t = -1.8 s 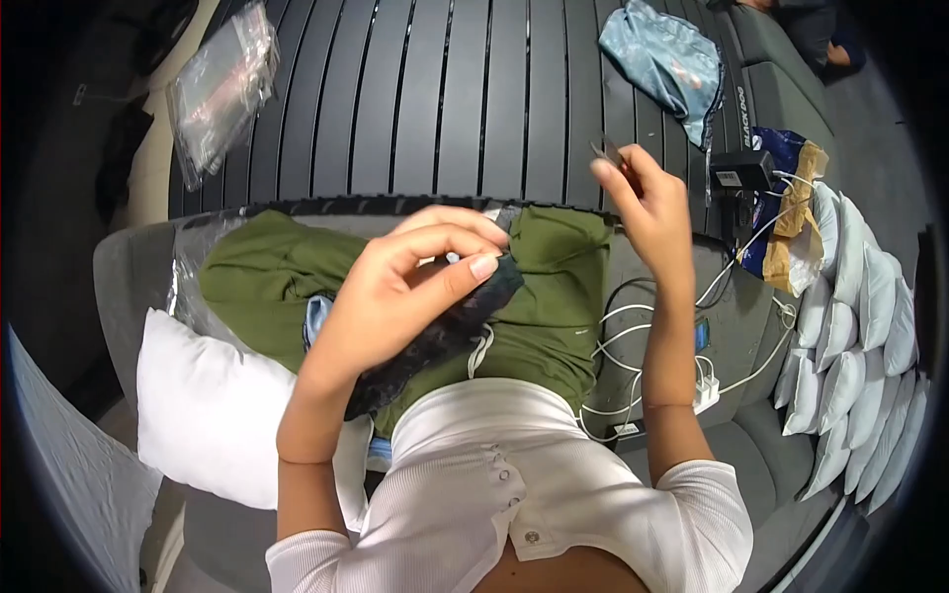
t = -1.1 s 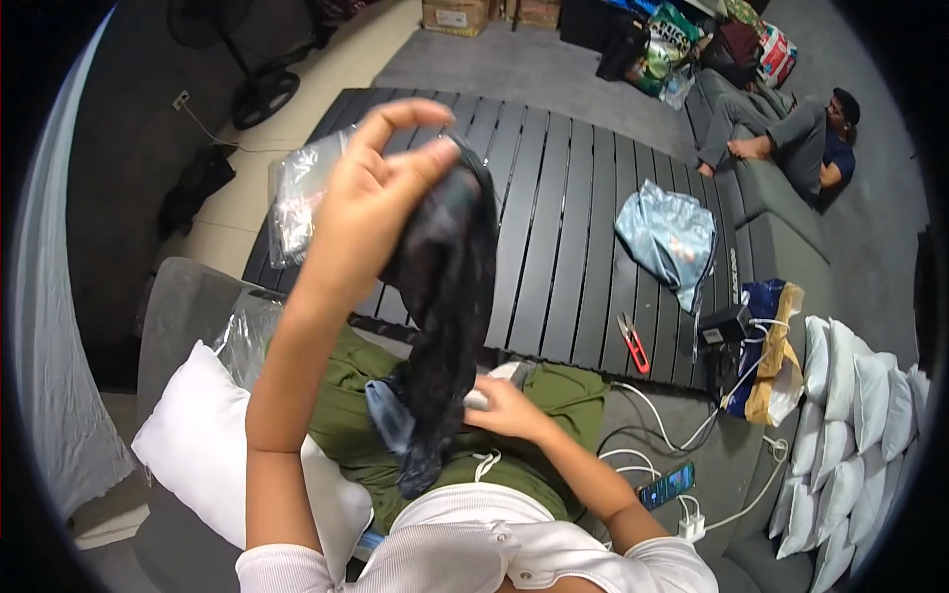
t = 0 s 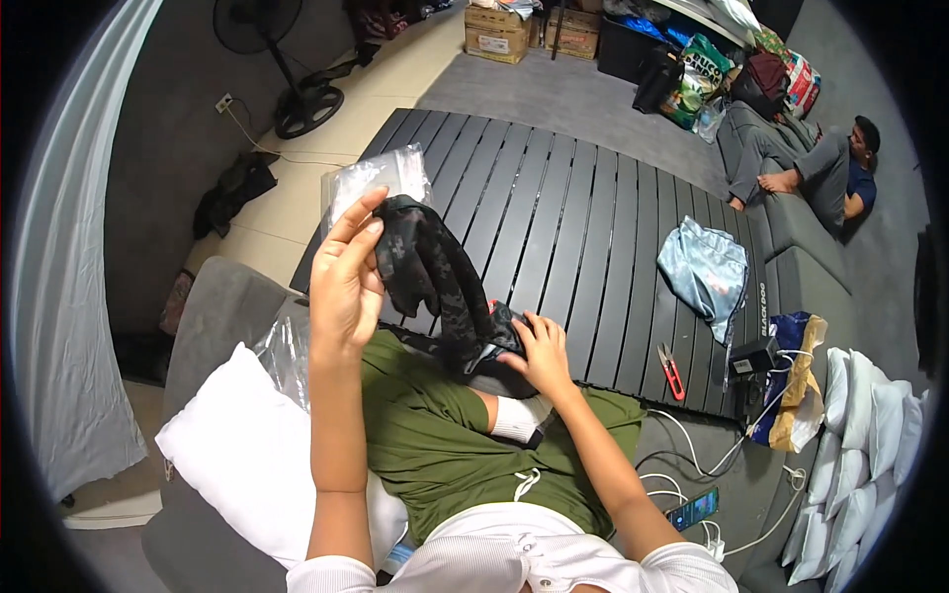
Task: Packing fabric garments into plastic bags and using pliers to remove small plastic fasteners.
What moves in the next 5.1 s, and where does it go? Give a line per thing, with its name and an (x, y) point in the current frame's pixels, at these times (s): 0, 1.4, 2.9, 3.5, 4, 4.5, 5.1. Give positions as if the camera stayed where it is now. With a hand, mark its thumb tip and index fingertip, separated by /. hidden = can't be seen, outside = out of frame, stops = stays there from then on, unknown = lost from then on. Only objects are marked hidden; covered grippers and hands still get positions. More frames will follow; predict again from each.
camouflage neck gaiter with red emblem: (452, 289) (584, 313) (543, 299) (549, 335) (561, 331) (558, 313) (546, 278)
left hand: (376, 225)/(382, 193) (543, 315)/(534, 278) (408, 262)/(410, 267) (436, 273)/(447, 281) (450, 259)/(463, 264) (422, 241)/(427, 245) (358, 213)/(368, 221)
right hand: (510, 351)/(524, 322) (605, 394)/(611, 391) (682, 306)/(681, 308) (678, 324)/(668, 329) (699, 337)/(698, 329) (712, 299)/(700, 303) (711, 274)/(702, 275)

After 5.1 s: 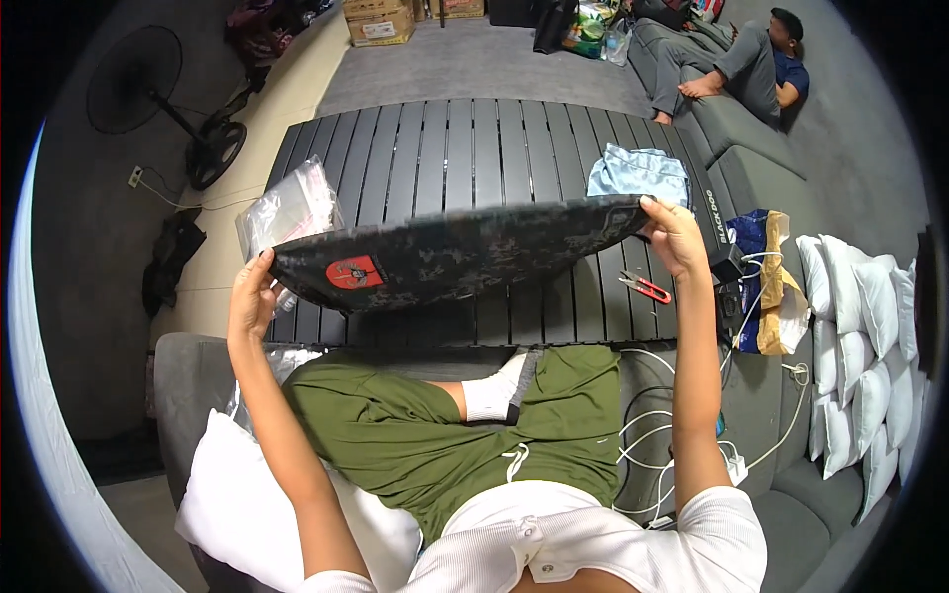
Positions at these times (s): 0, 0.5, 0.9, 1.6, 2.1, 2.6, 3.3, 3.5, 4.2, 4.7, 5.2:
camouflage neck gaiter with red emblem: (463, 255) (460, 244) (457, 238) (458, 228) (487, 276) (479, 284) (484, 277) (487, 277) (461, 214) (477, 220) (488, 229)
left hand: (265, 251)/(278, 254) (258, 243)/(273, 243) (266, 248)/(271, 244) (246, 223)/(247, 219) (352, 257)/(343, 260) (350, 321)/(348, 313) (361, 235)/(351, 240) (363, 229)/(358, 231) (227, 229)/(231, 220) (307, 196)/(312, 195) (343, 283)/(346, 278)
right hand: (644, 200)/(635, 202) (660, 184)/(644, 178) (665, 191)/(659, 185) (720, 161)/(722, 153) (605, 220)/(607, 220) (602, 217)/(605, 217) (592, 218)/(593, 219) (600, 212)/(602, 215) (684, 191)/(676, 164) (638, 169)/(636, 167) (642, 255)/(638, 250)

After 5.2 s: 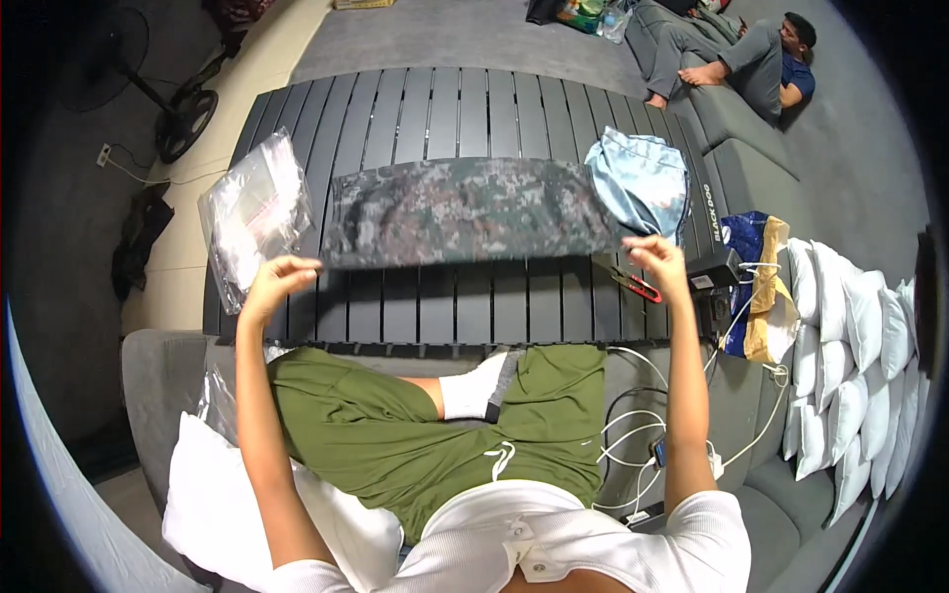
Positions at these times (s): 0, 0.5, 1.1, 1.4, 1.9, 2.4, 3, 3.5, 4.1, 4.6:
camouflage neck gaiter with red emblem: (472, 216) (474, 269) (474, 243) (467, 245) (478, 248) (464, 245) (448, 244) (547, 212) (524, 233) (475, 262)
left hand: (311, 273)/(314, 267) (312, 303)/(314, 300) (330, 210)/(326, 208) (330, 219)/(323, 219) (345, 242)/(340, 219) (342, 247)/(334, 227) (520, 214)/(515, 222) (547, 103)/(565, 118) (360, 201)/(389, 198) (347, 249)/(350, 258)
right hand: (636, 252)/(632, 245) (644, 280)/(641, 272) (610, 215)/(613, 206) (599, 221)/(603, 209) (640, 262)/(649, 247) (574, 237)/(590, 239) (504, 246)/(504, 228) (558, 256)/(459, 242) (667, 276)/(642, 233) (605, 253)/(596, 245)

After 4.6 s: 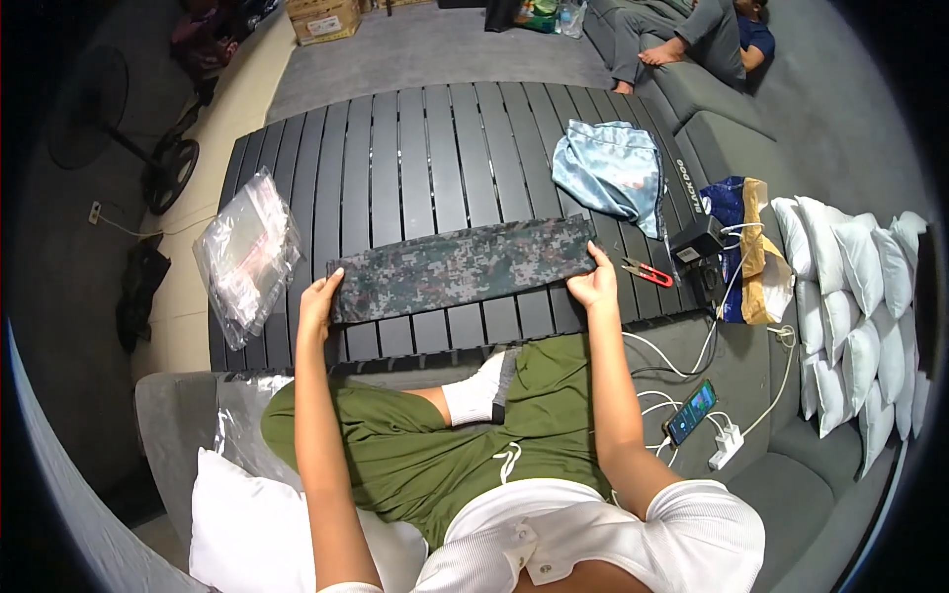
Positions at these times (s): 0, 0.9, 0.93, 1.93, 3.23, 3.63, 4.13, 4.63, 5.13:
camouflage neck gaiter with red emblem: (463, 268) (462, 269) (461, 268) (453, 267) (436, 270) (420, 277) (394, 286) (388, 288) (385, 286)
left hand: (339, 272)/(344, 281) (329, 271)/(323, 287) (329, 271)/(323, 288) (319, 280)/(317, 282) (458, 253)/(457, 240) (468, 235)/(476, 248) (352, 282)/(355, 282) (328, 296)/(320, 295) (385, 290)/(362, 279)
right hand: (589, 241)/(580, 235) (574, 216)/(589, 221) (573, 215)/(588, 219) (569, 215)/(571, 209) (549, 226)/(562, 210) (474, 296)/(471, 257) (545, 263)/(545, 233) (540, 268)/(541, 242) (438, 257)/(428, 249)

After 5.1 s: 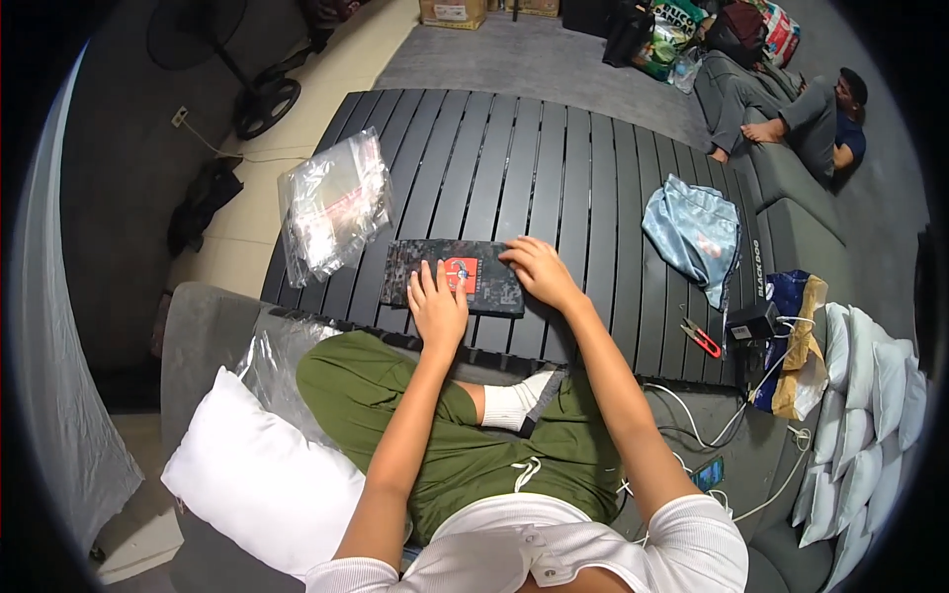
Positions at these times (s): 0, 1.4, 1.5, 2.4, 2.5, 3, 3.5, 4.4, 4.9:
camouflage neck gaiter with red emblem: (460, 277) (490, 287) (489, 285) (495, 273) (502, 246) (509, 259) stops
left hand: (458, 281)/(438, 263) (461, 282)/(461, 284) (461, 264)/(457, 269) (467, 267)/(463, 253) (465, 261)/(463, 247) (489, 293)/(489, 279) (484, 293)/(487, 281) (472, 291)/(466, 286) (404, 263)/(399, 249)
right hand: (518, 265)/(510, 256) (514, 265)/(519, 268) (511, 251)/(519, 258) (522, 273)/(523, 255) (533, 266)/(531, 249) (535, 298)/(536, 278) (533, 296)/(530, 284) (530, 303)/(531, 297) (524, 308)/(527, 298)

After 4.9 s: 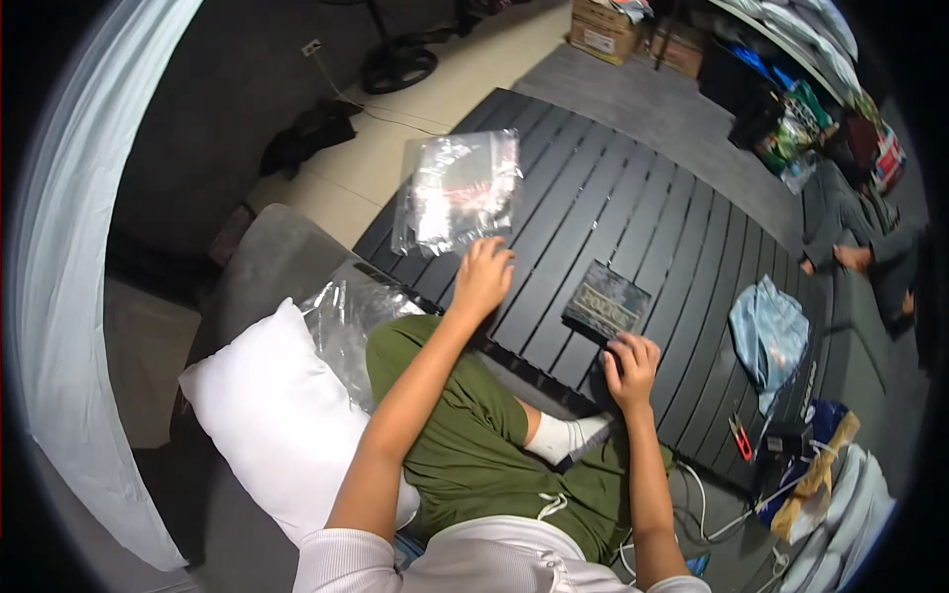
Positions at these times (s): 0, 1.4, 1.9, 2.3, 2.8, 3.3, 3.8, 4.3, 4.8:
small clear plastic bag: hidden (538, 316) (601, 423) (606, 453) (583, 470) (530, 424) (591, 400) (579, 423) (565, 408)
thin clear adhesive liner strip: hidden hidden hidden hidden (655, 423) (708, 453) hidden hidden hidden
left hand: (511, 270)/(511, 256) (528, 289)/(531, 269) (605, 390)/(614, 369) (611, 425)/(618, 412) (623, 433)/(631, 420) (542, 370)/(545, 355) (577, 387)/(577, 361) (564, 401)/(571, 364) (556, 374)/(558, 334)
right hand: (608, 353)/(614, 345) (569, 282)/(570, 287) (623, 400)/(634, 383) (632, 427)/(641, 419) (677, 414)/(677, 412) (746, 457)/(742, 456) (726, 451)/(753, 428) (612, 409)/(617, 342) (566, 396)/(573, 381)

